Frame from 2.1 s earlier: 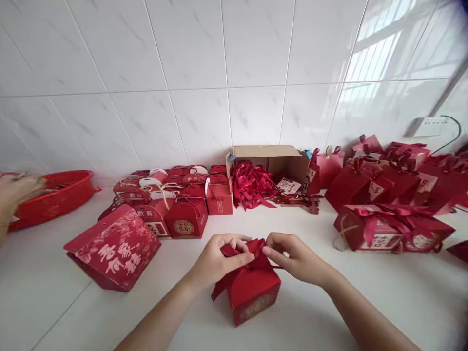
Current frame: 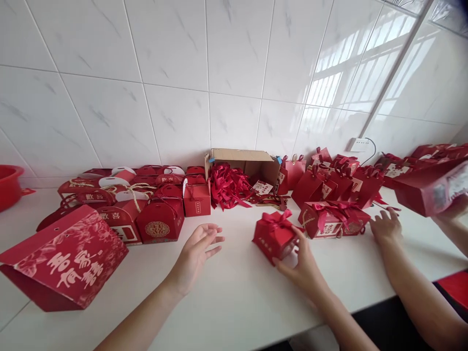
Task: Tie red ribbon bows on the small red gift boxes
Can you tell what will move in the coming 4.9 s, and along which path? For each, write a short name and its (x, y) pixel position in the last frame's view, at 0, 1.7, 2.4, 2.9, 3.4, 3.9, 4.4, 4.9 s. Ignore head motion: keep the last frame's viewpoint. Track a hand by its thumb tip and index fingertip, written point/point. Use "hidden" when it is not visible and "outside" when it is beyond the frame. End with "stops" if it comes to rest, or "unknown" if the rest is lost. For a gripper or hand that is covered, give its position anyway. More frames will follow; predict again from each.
small red gift box with bow: (275, 237) (309, 213) stops
red floral gift box with lettering: (67, 259) (155, 270) (226, 236) stops
dark red strap handle: hidden hidden hidden (266, 194) (272, 144) (252, 153) (264, 201) (263, 218)
left hand: (215, 228)/(219, 230) (148, 282)/(111, 257) (212, 236)/(186, 216) (192, 215)/(156, 189) (241, 181)/(244, 163) (236, 185)/(239, 179) (235, 188)/(244, 179) (241, 193)/(245, 202)
right hand: (278, 257)/(291, 226) (284, 283)/(273, 277) (272, 203)/(268, 194) (266, 189)/(266, 191) (259, 165)/(262, 161) (247, 183)/(247, 170) (253, 192)/(254, 191) (250, 203)/(245, 211)

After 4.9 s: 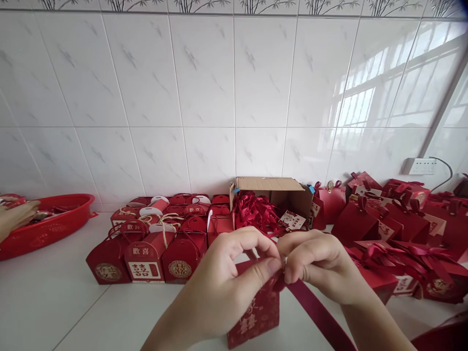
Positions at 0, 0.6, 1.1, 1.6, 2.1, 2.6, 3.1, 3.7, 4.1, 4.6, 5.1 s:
red floral gift box with lettering: (256, 310) (254, 301) (263, 241) (265, 257) (269, 257) (282, 261) (284, 253) (286, 254) (290, 245) (289, 234) (291, 234)
dark red strap handle: (316, 310) (334, 287) (312, 257) (294, 289) (280, 282) (259, 203) (259, 235) (259, 239) (263, 263) (268, 284) (272, 289)
left hand: (279, 258)/(284, 273) (243, 296)/(245, 263) (242, 212)/(225, 192) (248, 219)/(253, 226) (261, 236)/(268, 238) (244, 220)/(246, 208) (262, 231)/(260, 230) (261, 235)/(261, 235) (268, 257)/(274, 252) (257, 269)/(280, 263) (259, 272)/(282, 268)
right hand: (292, 276)/(287, 291) (298, 240)/(300, 246) (281, 230)/(282, 231) (276, 240)/(275, 244) (282, 235)/(281, 231) (276, 226)/(288, 227) (279, 248)/(289, 246) (284, 248)/(294, 247) (284, 254)/(294, 259) (292, 258)/(304, 280) (295, 256)/(310, 279)

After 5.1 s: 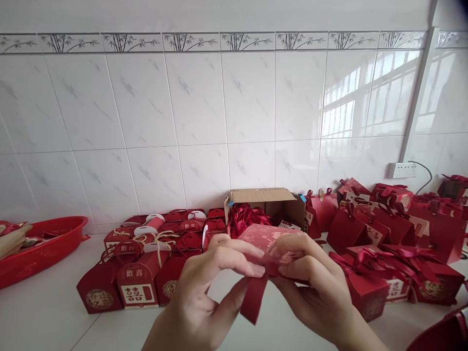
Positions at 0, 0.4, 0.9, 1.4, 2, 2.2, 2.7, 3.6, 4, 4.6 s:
red floral gift box with lettering: (268, 246) (269, 241) (270, 238) (279, 245) (324, 213) (359, 220) (399, 223) hidden hidden hidden
dark red strap handle: (253, 298) (257, 300) (257, 300) (263, 283) (343, 185) hidden hidden hidden hidden hidden
small red gift box with cord handle: (171, 279) (171, 279) (171, 279) (171, 279) (171, 279) (171, 279) (171, 279) (188, 278) (207, 290) (254, 300)
left hand: (244, 284)/(259, 278) (242, 277)/(260, 262) (245, 277)/(236, 228) (249, 276)/(219, 207) (248, 239)/(227, 198) (244, 235)/(222, 196) (238, 231)/(214, 194) (209, 266)/(193, 243) (213, 294)/(221, 240) (241, 291)/(234, 273)
right hand: (276, 267)/(285, 286) (281, 265)/(285, 287) (277, 268)/(283, 292) (280, 263)/(295, 283) (341, 200)/(348, 201) (365, 208)/(400, 209) (336, 206)/(352, 192) (289, 267)/(282, 259) (270, 263)/(269, 253) (266, 253)/(268, 247)

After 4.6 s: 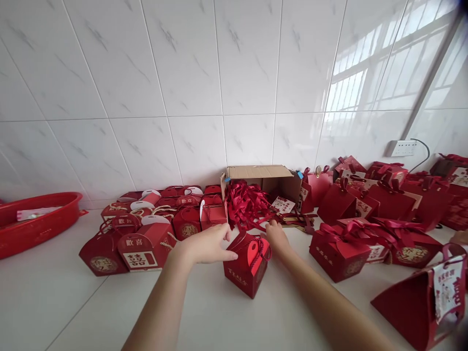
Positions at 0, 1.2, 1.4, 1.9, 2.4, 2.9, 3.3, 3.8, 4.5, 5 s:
small red gift box with cord handle: (247, 263) (242, 266) (243, 269) (243, 269) (240, 267) (239, 267) (239, 267) (241, 266) (250, 272) (249, 279)
red satin ribbon: (262, 229) (307, 272) (334, 299) (320, 270) (309, 263) (285, 271) (278, 261) (275, 252) (266, 266) (239, 235)
left hand: (235, 257)/(229, 241) (242, 258)/(247, 247) (246, 260)/(244, 236) (248, 264)/(247, 239) (250, 247)/(250, 242) (245, 234)/(247, 238) (236, 247)/(229, 241) (225, 240)/(227, 239) (235, 243)/(236, 241) (170, 188)/(164, 184)

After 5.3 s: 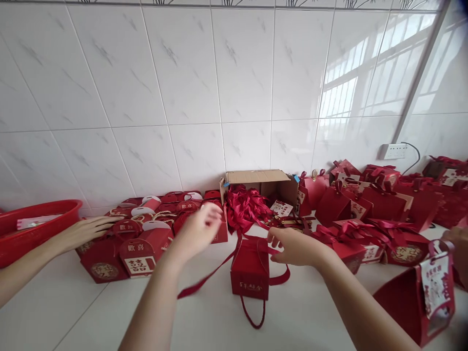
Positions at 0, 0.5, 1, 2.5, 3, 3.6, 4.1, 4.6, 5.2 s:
small red gift box with cord handle: (250, 269) (250, 269) (250, 269) (250, 269) (250, 269) (250, 269) (250, 269) (249, 303) (254, 315)
red satin ribbon: (238, 250) (238, 250) (249, 261) (266, 292) (259, 261) (259, 264) (253, 292) (250, 295) (260, 308)
left hand: (222, 219)/(220, 216) (211, 284)/(213, 280) (215, 266)/(212, 250) (234, 213)/(242, 213) (245, 229)/(245, 217) (196, 241)/(194, 222) (212, 274)/(210, 276) (240, 286)/(224, 302) (228, 286)/(222, 292)
right hand: (275, 256)/(272, 248) (288, 269)/(283, 258) (286, 242)/(278, 259) (274, 209)/(267, 210) (264, 229)/(253, 231) (317, 243)/(307, 243) (295, 265)/(288, 261) (256, 272)/(274, 288) (287, 282)/(292, 301)

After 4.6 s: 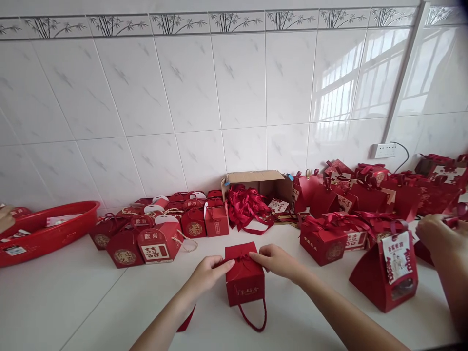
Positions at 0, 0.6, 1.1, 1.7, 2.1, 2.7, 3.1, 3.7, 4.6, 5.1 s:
small red gift box with cord handle: (244, 276) (248, 282) (247, 283) (246, 282) (249, 283) (248, 284) (246, 283) (247, 285) stops
red satin ribbon: (242, 258) (248, 263) (247, 251) (244, 249) (256, 246) (249, 249) (246, 249) (239, 258) (245, 251) (243, 253)
left hand: (236, 259)/(224, 272) (226, 260)/(222, 266) (240, 249)/(241, 245) (243, 259)/(240, 247) (254, 250)/(253, 254) (240, 244)/(243, 229) (231, 252)/(225, 249) (226, 251)/(216, 269) (241, 253)/(242, 256) (240, 256)/(240, 258)
right hand: (250, 251)/(265, 265) (271, 252)/(276, 267) (256, 253)/(255, 252) (247, 246)/(245, 247) (268, 226)/(267, 222) (251, 252)/(247, 237) (246, 247)/(246, 256) (247, 253)/(245, 260) (245, 252)/(247, 260) (246, 254)/(240, 255)

